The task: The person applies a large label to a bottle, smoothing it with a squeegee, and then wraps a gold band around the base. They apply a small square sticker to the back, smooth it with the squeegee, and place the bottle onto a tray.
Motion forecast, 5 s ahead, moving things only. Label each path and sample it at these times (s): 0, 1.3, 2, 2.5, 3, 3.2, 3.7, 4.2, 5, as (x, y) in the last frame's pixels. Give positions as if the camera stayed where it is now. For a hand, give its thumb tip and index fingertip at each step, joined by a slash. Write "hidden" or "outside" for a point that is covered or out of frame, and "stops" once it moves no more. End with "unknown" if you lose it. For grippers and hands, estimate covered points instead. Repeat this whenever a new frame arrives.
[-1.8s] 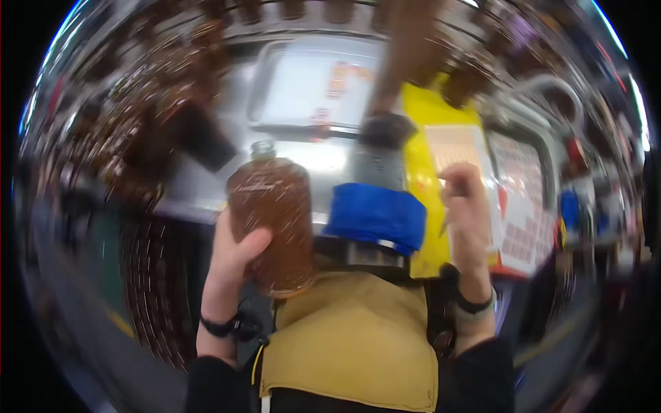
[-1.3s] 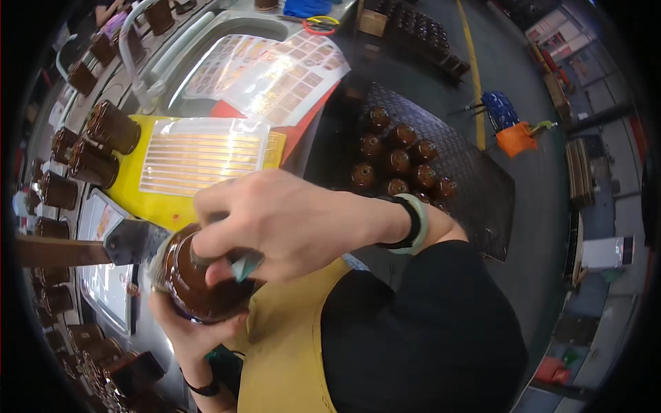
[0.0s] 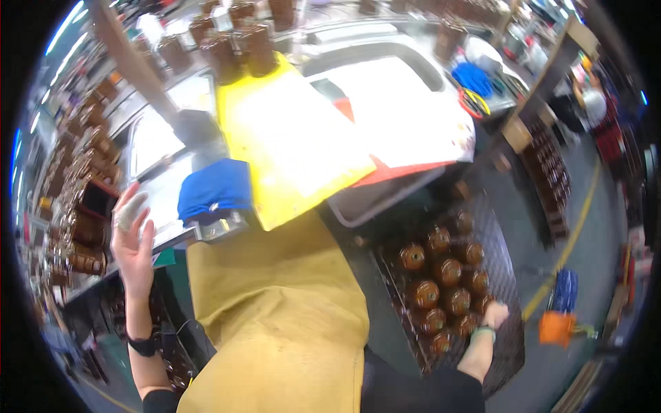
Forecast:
brown embossed glass bottle: (256, 50) (259, 52) (195, 171) (212, 159) (211, 161) (212, 160) (209, 160) (204, 160) (199, 155)
black and green squeegee: hidden (272, 38) (218, 135) (231, 139) (230, 149) (232, 149) (233, 177) (223, 187) (222, 110)
large label with gold characters: (196, 115) (196, 115) (196, 115) (196, 115) (191, 114) (195, 115) (191, 125) (179, 138) (204, 151)
left hand: (146, 218)/(140, 191) (169, 197)/(163, 176) (184, 154)/(194, 145) (191, 143)/(202, 147) (187, 130)/(185, 124) (189, 129)/(188, 125) (176, 127)/(175, 117) (158, 124)/(153, 117) (197, 181)/(183, 154)
right hand: (500, 301)/(499, 305) (267, 55)/(274, 27) (206, 147)/(217, 109) (207, 142)/(228, 118) (199, 163)/(231, 123) (202, 159)/(234, 123) (218, 217)/(227, 137) (229, 195)/(207, 140) (201, 122)/(207, 111)

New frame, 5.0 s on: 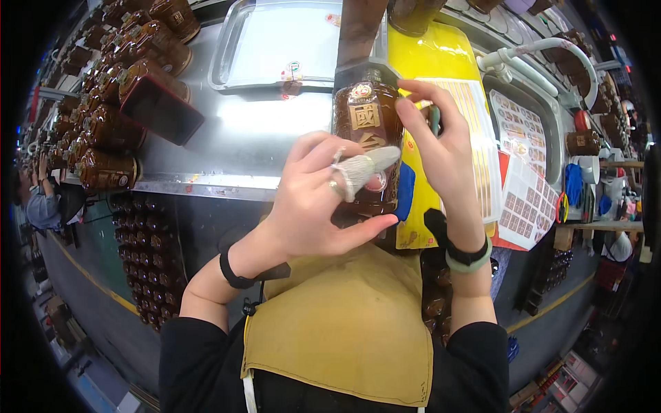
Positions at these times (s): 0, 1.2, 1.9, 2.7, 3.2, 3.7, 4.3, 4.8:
black and green squeegee: (435, 120) (419, 94) (435, 111) (422, 159) (420, 159) (424, 127) (434, 132) (428, 138)
left hand: (373, 199)/(376, 164) (382, 184)/(343, 112) (374, 164)/(344, 105) (360, 140)/(343, 100) (358, 139)/(344, 100) (380, 149)/(338, 94) (376, 140)/(340, 90) (367, 111)/(346, 87)
right hand: (398, 110)/(402, 91) (371, 89)/(385, 90) (399, 93)/(401, 82) (387, 146)/(410, 108) (385, 146)/(411, 108) (382, 113)/(398, 94) (405, 112)/(400, 97) (385, 127)/(400, 98)

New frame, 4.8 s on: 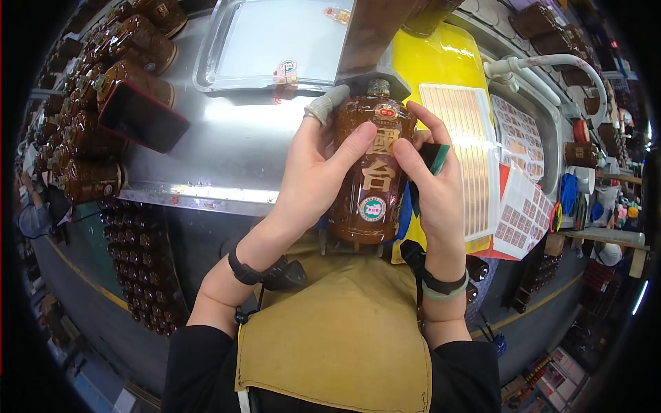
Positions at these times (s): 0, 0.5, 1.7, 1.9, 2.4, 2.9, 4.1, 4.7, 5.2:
black and green squeegee: (435, 158) (432, 154) (430, 179) (429, 179) (430, 179) (428, 179) (434, 159) (426, 118) (435, 171)
large label with gold characters: (380, 160) (380, 160) (380, 160) (380, 159) (380, 160) (380, 159) (381, 159) (380, 157) (359, 156)
left hand: (372, 128)/(347, 94) (362, 134)/(340, 101) (372, 168)/(349, 111) (373, 174)/(349, 111) (373, 175)/(348, 111) (375, 175)/(346, 110) (388, 188)/(354, 114) (371, 182)/(349, 119) (268, 158)/(293, 117)
right hand: (390, 145)/(407, 109) (389, 141)/(406, 109) (386, 173)/(415, 124) (389, 173)/(414, 124) (387, 170)/(415, 122) (387, 168)/(416, 121) (424, 152)/(441, 109) (437, 129)/(425, 101) (355, 243)/(343, 228)

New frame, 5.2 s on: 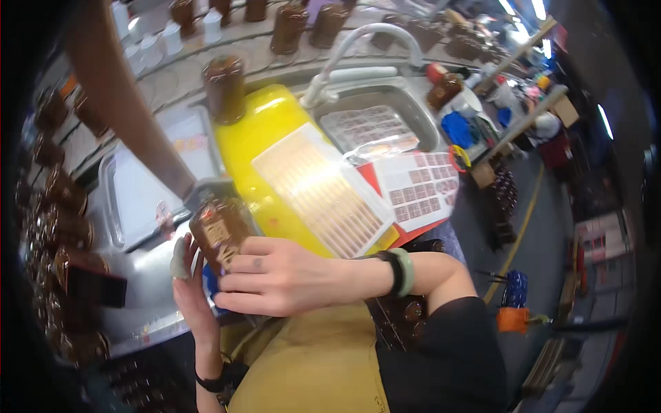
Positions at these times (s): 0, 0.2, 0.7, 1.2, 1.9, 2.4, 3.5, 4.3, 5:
brown embossed glass bottle: (227, 243) (233, 237) (233, 239) (229, 234) (234, 248) (234, 249) (229, 246) (239, 245) (241, 244)
black and green squeegee: (255, 226) (265, 239) (292, 271) (297, 274) (264, 232) (295, 239) hidden (257, 195) (255, 188)
large label with gold characters: (222, 244) (228, 236) (217, 235) (215, 228) (229, 244) (228, 238) (227, 240) (238, 238) (241, 236)
left hand: (175, 275)/(181, 239) (177, 262)/(188, 230) (235, 247)/(187, 215) (233, 238)/(189, 211) (252, 255)/(216, 232) (235, 247)/(203, 218) (172, 256)/(186, 229) (221, 214)/(209, 197) (216, 199)/(212, 195)
right hand: (247, 302)/(228, 296) (260, 309)/(248, 306) (302, 273)/(300, 263) (303, 277)/(301, 265) (274, 226)/(269, 208) (266, 255)/(271, 234) (255, 294)/(237, 289) (229, 204)/(240, 184) (229, 191)/(240, 189)

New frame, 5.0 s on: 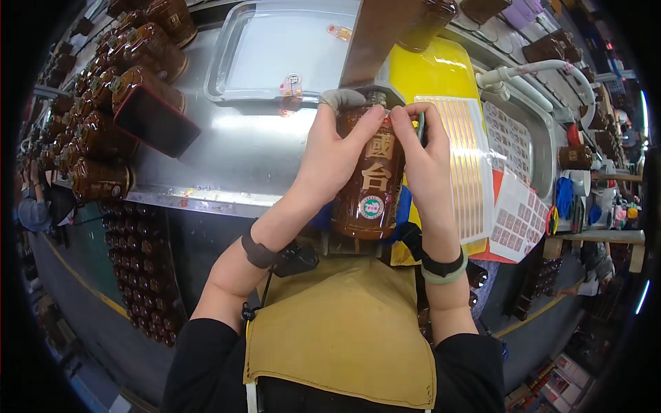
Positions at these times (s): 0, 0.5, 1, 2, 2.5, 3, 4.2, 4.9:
black and green squeegee: (419, 127) (420, 128) (420, 131) (414, 158) (422, 143) (394, 118) (353, 124) (363, 153)
left hand: (376, 111)/(364, 103) (374, 111)/(365, 102) (368, 111)/(362, 97) (360, 186)/(368, 129) (367, 142)/(381, 115) (306, 94)/(348, 90) (284, 113)/(319, 91) (328, 116)/(347, 104)
right hand: (394, 113)/(398, 117) (391, 113)/(397, 118) (389, 117)/(398, 118) (390, 146)/(399, 117) (409, 132)/(400, 117) (409, 115)/(396, 94) (371, 134)/(372, 115) (372, 189)/(360, 172)

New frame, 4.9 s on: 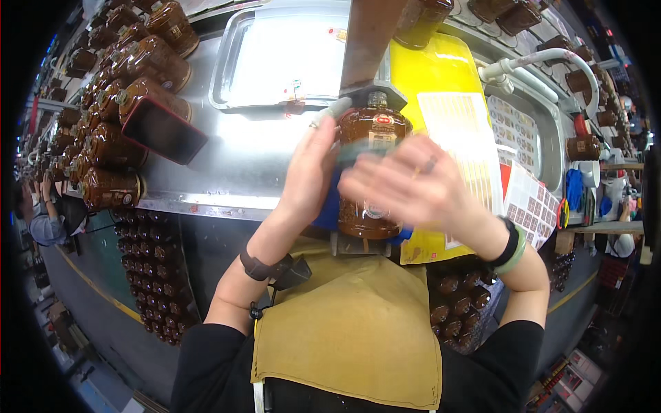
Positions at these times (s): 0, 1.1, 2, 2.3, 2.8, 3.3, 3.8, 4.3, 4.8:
black and green squeegee: (364, 153) (463, 158) (447, 185) (447, 145) (359, 121) (370, 142) (351, 155) (359, 227) (363, 232)
left hand: (328, 118)/(348, 105) (371, 218)/(382, 163) (366, 241)/(380, 183) (362, 245)/(372, 180) (285, 183)/(290, 112) (260, 142)/(278, 96) (245, 109)/(295, 80) (255, 88)/(324, 82) (254, 95)/(313, 83)
right hand: (374, 188)/(360, 171) (465, 151)/(479, 138) (457, 178)/(461, 164) (450, 144)/(456, 127) (368, 138)/(358, 121) (388, 153)/(374, 140) (373, 181)/(349, 166) (378, 214)/(366, 208) (381, 225)/(380, 217)

